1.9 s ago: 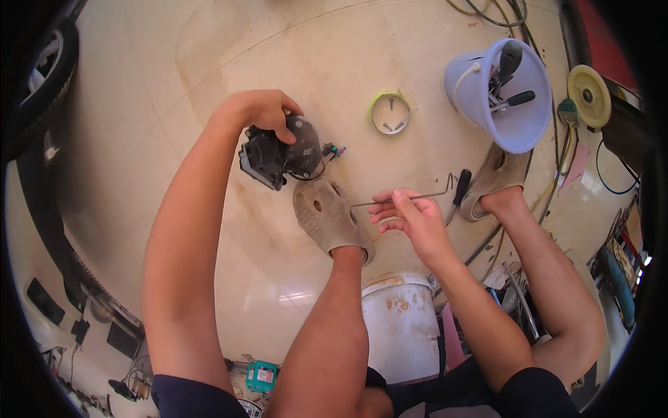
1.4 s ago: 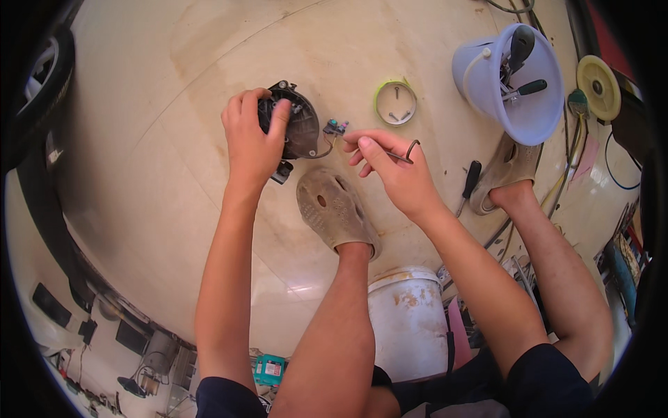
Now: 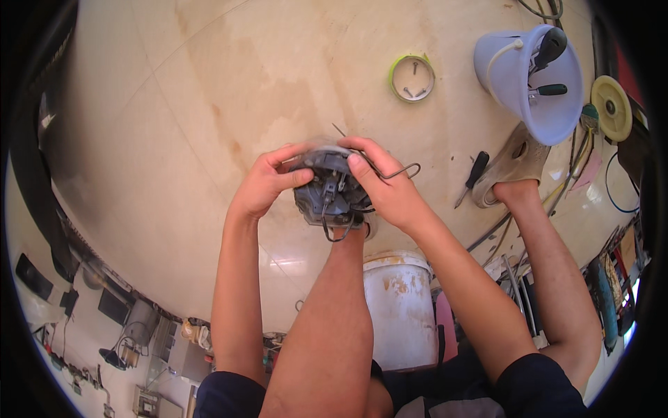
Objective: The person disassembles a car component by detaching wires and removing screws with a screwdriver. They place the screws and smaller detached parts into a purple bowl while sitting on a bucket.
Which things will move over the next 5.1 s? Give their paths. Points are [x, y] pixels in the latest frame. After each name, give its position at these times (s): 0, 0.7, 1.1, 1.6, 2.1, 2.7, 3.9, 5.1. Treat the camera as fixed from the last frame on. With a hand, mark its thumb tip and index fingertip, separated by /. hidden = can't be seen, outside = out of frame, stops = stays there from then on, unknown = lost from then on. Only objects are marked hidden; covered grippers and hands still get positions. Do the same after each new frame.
black car fog lamp assembly: [332, 188] [324, 176] [332, 173] [334, 171] [337, 168] [333, 166] [331, 177] [325, 183]
bent metal hook rod: [378, 170] [374, 164] [402, 213] [395, 239] [343, 258] [323, 235] [252, 245] [257, 246]
left hand: [311, 172]/[314, 145] [330, 188]/[309, 202] [330, 192]/[322, 202] [331, 191]/[325, 201] [334, 200]/[334, 197] [328, 235]/[331, 190] [324, 192]/[317, 169] [318, 187]/[309, 176]
right hand: [355, 154]/[345, 142] [350, 142]/[345, 129] [374, 200]/[361, 193] [358, 218]/[345, 205] [336, 230]/[324, 189] [360, 196]/[338, 150] [326, 152]/[334, 141] [312, 158]/[316, 138]

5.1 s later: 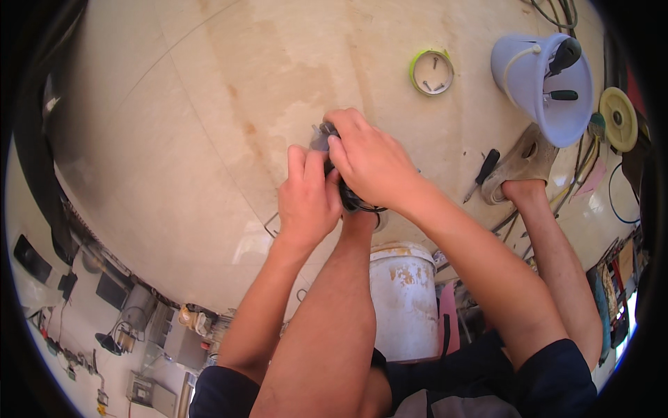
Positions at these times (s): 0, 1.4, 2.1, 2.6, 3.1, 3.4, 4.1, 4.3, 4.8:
black car fog lamp assembly: [344, 167] [340, 172] [346, 176] [342, 174] [334, 177] [333, 178] [335, 178] stops
bent metal hook rod: [271, 228] [222, 189] [231, 183] [230, 194] [211, 180] [214, 175] [215, 195] [219, 204] [234, 201]
left hand: [336, 171]/[328, 160] [296, 169]/[306, 168] [299, 179]/[306, 172] [299, 175]/[306, 170] [282, 181]/[282, 183] [282, 189]/[285, 189] [286, 191]/[289, 194] [289, 191]/[293, 190] [317, 180]/[317, 174]
right hand: [334, 142]/[338, 122] [333, 134]/[319, 122] [336, 126]/[315, 123] [336, 128]/[315, 123] [320, 133]/[303, 136] [318, 137]/[302, 136] [324, 139]/[306, 136] [322, 138]/[306, 133] [324, 149]/[306, 135]

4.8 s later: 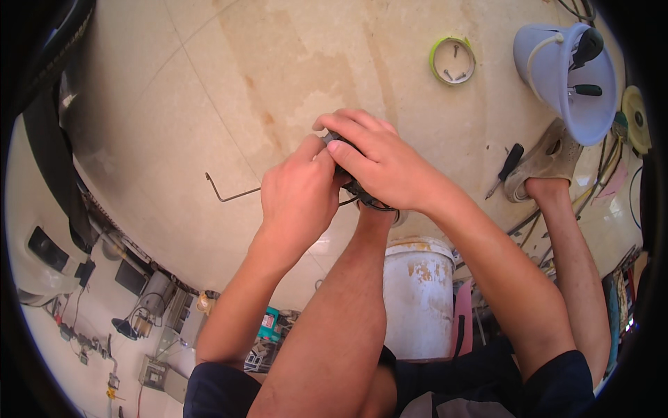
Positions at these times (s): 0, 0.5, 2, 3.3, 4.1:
bent metal hook rod: [248, 192] [245, 178] [227, 91] hidden outside
large gray-handled screwdriver: [588, 47] [588, 47] [588, 47] [588, 47] [536, 7]
left hand: [334, 171]/[333, 165] [322, 167]/[325, 159] [300, 104]/[317, 82] unknown
right hand: [339, 140]/[322, 125] [332, 146]/[319, 120] [338, 151]/[332, 121] [299, 167]/[294, 131] [303, 164]/[300, 129]

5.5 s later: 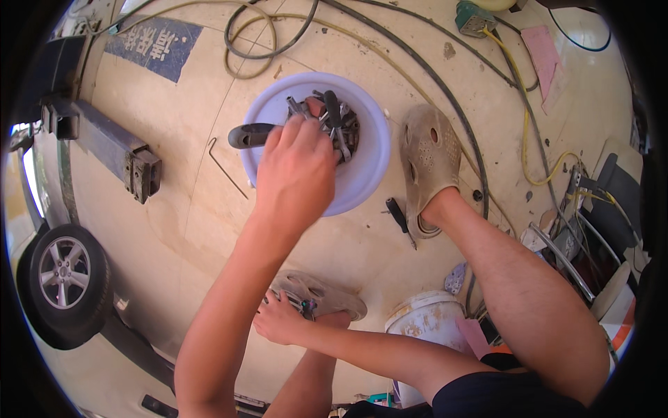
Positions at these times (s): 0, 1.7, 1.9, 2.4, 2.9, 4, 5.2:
black car fog lamp assembly: [291, 306] [306, 307] [306, 307] [297, 302] [297, 305] hidden [279, 315]
small clear-handled screwdriver: hidden hidden [306, 136] [298, 131] [266, 240] hidden [264, 330]
large gray-handled screwdriver: [256, 136] [305, 208] stops
left hand: [321, 155]/[319, 141] [324, 150]/[312, 145] [317, 140]/[316, 139] [300, 134]/[295, 143] [236, 234]/[248, 247] [232, 328]/[227, 316] [267, 329]/[261, 327]
right hand: [260, 323]/[247, 309] [255, 323]/[248, 304] [256, 326]/[249, 309] [262, 321]/[250, 305] [264, 322]/[252, 307] [284, 250]/[273, 231] [283, 313]/[264, 297]

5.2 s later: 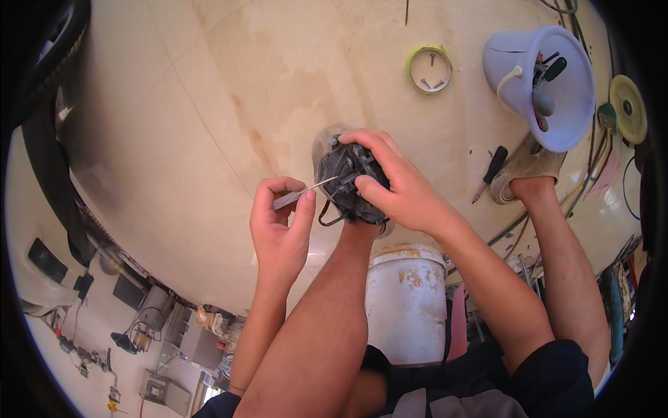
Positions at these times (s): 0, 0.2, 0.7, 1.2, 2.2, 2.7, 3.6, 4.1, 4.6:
small clear-handled screwdriver: [303, 192] [316, 199] [331, 192] [338, 188] [328, 192] [321, 195] hidden hidden hidden
left hand: [310, 193]/[299, 186] [320, 200]/[312, 196] [325, 202]/[325, 198] [330, 201]/[336, 197] [327, 201]/[331, 197] [326, 193]/[325, 182] [317, 198]/[321, 194] [323, 191]/[324, 197] [326, 190]/[328, 192]
right hand: [363, 181]/[347, 142] [366, 180]/[350, 137] [360, 179]/[346, 137] [362, 170]/[343, 136] [367, 169]/[349, 136] [358, 174]/[342, 137] [352, 180]/[339, 141] [354, 193]/[338, 139] [358, 195]/[337, 141]

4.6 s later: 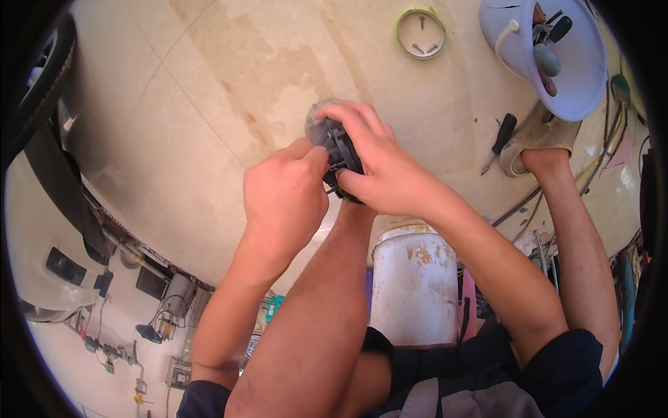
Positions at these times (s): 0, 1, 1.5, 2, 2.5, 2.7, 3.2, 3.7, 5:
black car fog lamp assembly: [339, 155] [339, 156] [340, 155] [349, 153] [351, 151] [352, 152] [372, 143] hidden [370, 155]
small clear-handled screwdriver: hidden [280, 171] [272, 166] [343, 122] [345, 117] [359, 117] [397, 99] [394, 115] [348, 118]
left hand: [314, 168]/[315, 171] [290, 168]/[289, 167] [290, 154]/[282, 156] [348, 133]/[343, 123] [346, 127]/[343, 115] [350, 128]/[349, 115] [351, 140]/[356, 127] unknown
right hand: [348, 172]/[319, 117] [354, 169]/[325, 112] [352, 170]/[326, 122] [350, 139]/[343, 121] [328, 125]/[355, 122] [338, 115]/[353, 110] [402, 80]/[393, 85] [396, 102]/[390, 100] [356, 131]/[359, 124]

